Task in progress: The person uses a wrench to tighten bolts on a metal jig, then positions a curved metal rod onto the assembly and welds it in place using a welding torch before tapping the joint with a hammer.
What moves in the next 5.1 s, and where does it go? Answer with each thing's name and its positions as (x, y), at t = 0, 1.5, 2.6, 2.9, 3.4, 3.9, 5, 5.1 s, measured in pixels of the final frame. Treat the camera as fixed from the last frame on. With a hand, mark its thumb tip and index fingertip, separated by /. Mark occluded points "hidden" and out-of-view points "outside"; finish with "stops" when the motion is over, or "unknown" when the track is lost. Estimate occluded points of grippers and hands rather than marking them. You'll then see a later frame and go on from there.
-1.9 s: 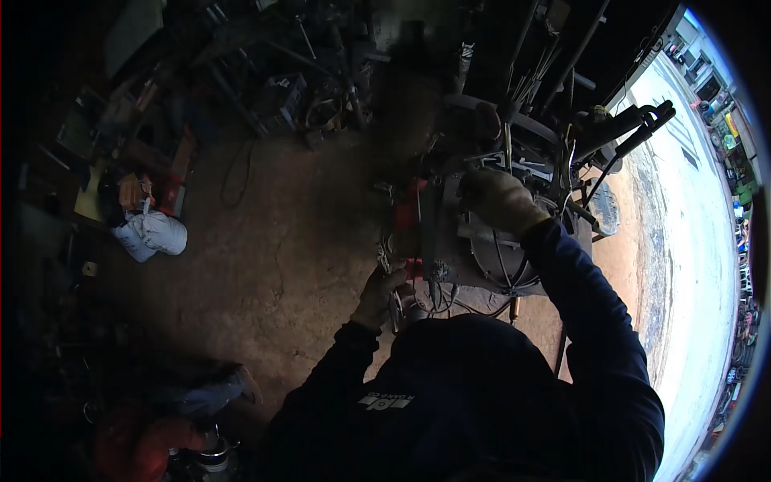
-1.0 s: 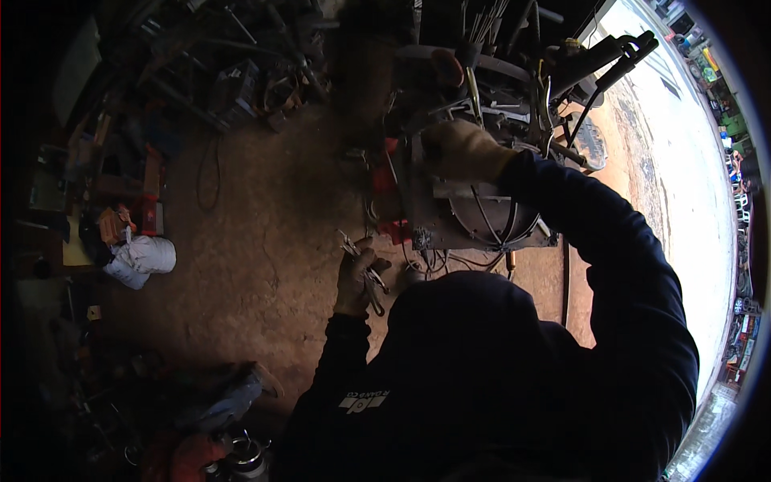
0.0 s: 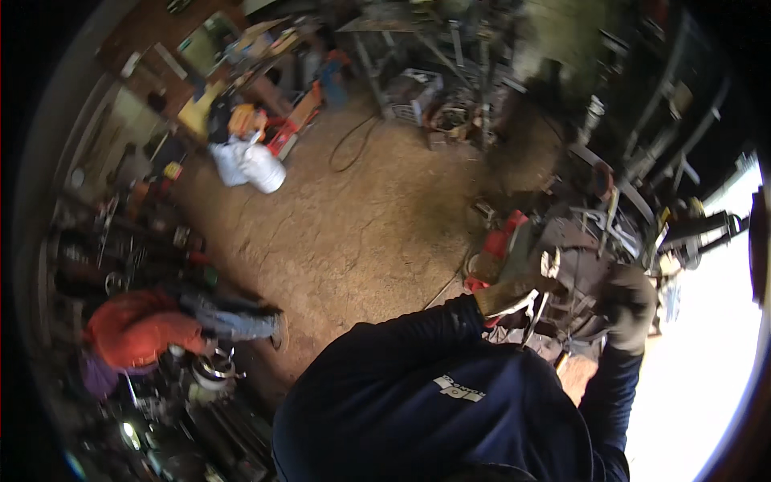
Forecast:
small silver locking pliers: (543, 289) (625, 357) hidden hidden hidden hidden (629, 325) (629, 325)
long steel locking pliers: (610, 217) (610, 217) (610, 217) (610, 217) (610, 217) (640, 260) (674, 347) (653, 348)
left hand: (542, 286)/(553, 285) (621, 386)/(617, 373) (455, 392)/(452, 391) (458, 358)/(456, 359) (417, 357)/(414, 356) (449, 355)/(440, 352) (439, 389)/(434, 385) (441, 390)/(435, 386)
right hand: (602, 314)/(606, 267) (607, 360)/(605, 363) (673, 224)/(667, 222) (641, 202)/(643, 207) (681, 206)/(684, 208) (696, 245)/(695, 246) (707, 339)/(703, 343) (688, 331)/(683, 338)

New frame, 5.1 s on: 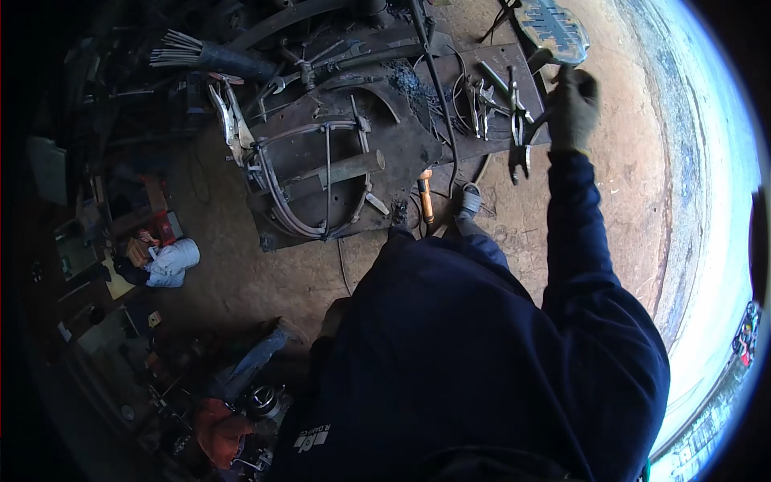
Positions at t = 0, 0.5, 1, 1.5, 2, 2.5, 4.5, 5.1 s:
long steel locking pliers: (517, 124) (485, 104) (485, 104) (485, 104) (485, 104) (485, 104) hidden hidden
wide silver locking pliers: (231, 119) (231, 119) (241, 123) (252, 107) (211, 94) (499, 166) (482, 102) (482, 102)
left hand: (353, 308)/(351, 306) (336, 315)/(333, 308) (230, 83)/(219, 93) (228, 67)/(222, 76) (167, 74)/(165, 92) (425, 199)/(405, 158) (313, 246)/(311, 239) (318, 241)/(314, 238)
right hand: (563, 64)/(566, 77) (491, 60)/(496, 70) (524, 142)/(525, 149) (512, 227)/(520, 229) (495, 153)/(502, 142) (503, 164)/(495, 168) (490, 169)/(495, 162) (365, 40)/(364, 31)

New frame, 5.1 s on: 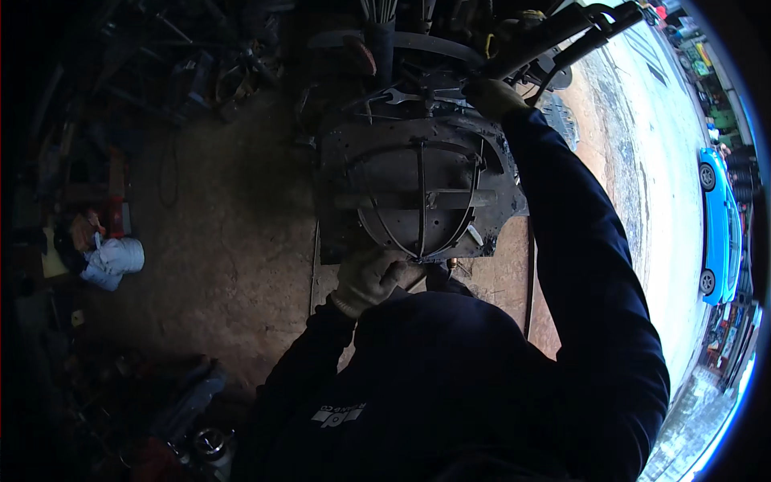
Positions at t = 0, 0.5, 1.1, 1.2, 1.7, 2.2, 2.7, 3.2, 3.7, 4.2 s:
large open-end wrench: (428, 99) (426, 99) (495, 69) (493, 93) (455, 151) (430, 147) (448, 164) (432, 152) (405, 152) (408, 146)
left hand: (403, 261)/(400, 257) (399, 256)/(394, 259) (383, 259)/(366, 244) (385, 246)/(341, 229) (433, 238)/(350, 224) (428, 231)/(351, 221) (428, 239)/(352, 224) (423, 237)/(351, 226) (426, 235)/(351, 223) (429, 237)/(360, 222)
right hand: (467, 96)/(463, 88) (461, 103)/(454, 95) (542, 77)/(534, 71) (535, 90)/(525, 85) (474, 127)/(473, 124) (432, 114)/(421, 100) (467, 141)/(464, 133) (432, 107)/(424, 97) (387, 95)/(389, 95) (379, 101)/(381, 101)

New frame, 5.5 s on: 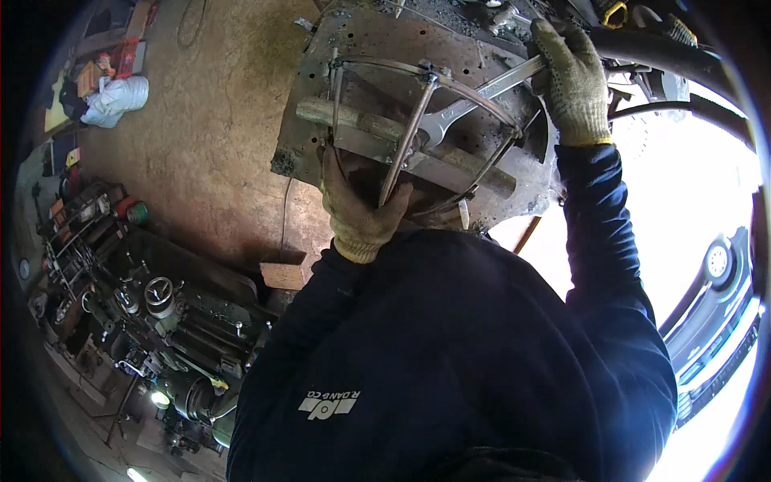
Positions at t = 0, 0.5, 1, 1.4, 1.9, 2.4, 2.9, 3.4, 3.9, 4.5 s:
large open-end wrench: (484, 94) (477, 95) (455, 80) (377, 69) (477, 82) (470, 92) (436, 74) (405, 46) (471, 88) (385, 66)
right hand: (539, 26)/(535, 35) (536, 34)/(533, 38) (474, 9)/(483, 8) (318, 17)/(328, 10) (525, 4)/(521, 5) (533, 40)/(529, 39) (436, 7)/outside outside (522, 34)/(516, 32) (321, 2)/outside

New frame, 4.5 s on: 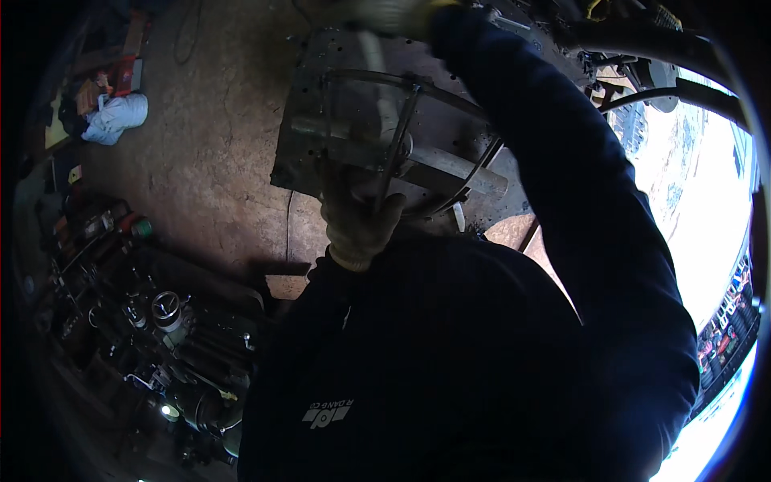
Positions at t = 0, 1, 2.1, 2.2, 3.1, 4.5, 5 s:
large open-end wrench: (378, 75) (461, 90) (462, 88) (468, 91) (356, 79) (372, 73) (464, 91)
right hand: (313, 14)/(319, 11) (508, 25)/(508, 29) (501, 3)/(496, 1) (517, 12)/(509, 10) (297, 20)/(304, 19) (316, 1)/outside (522, 22)/(516, 28)

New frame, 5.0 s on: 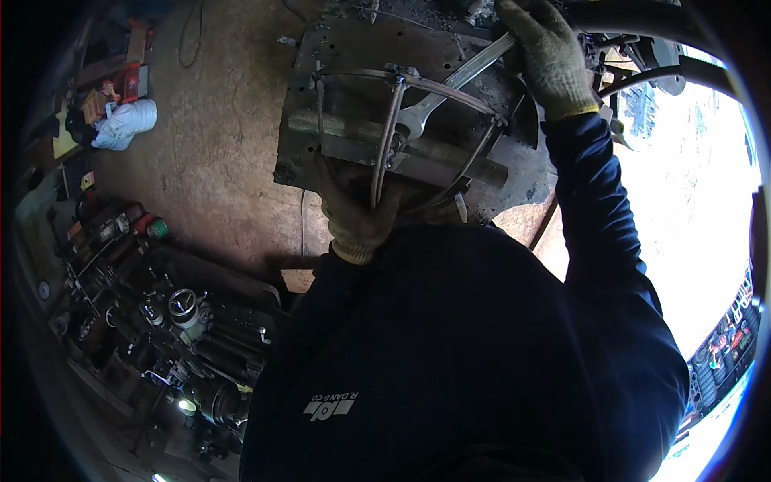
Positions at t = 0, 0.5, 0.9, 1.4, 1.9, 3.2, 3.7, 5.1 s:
large open-end wrench: (455, 81) (395, 67) (425, 33) (457, 83) (355, 47) (374, 41) (471, 6) (471, 17)
right hand: (507, 5)/(502, 11) outside outside (502, 12)/(494, 16) outside outside outside (411, 155)/(378, 139)

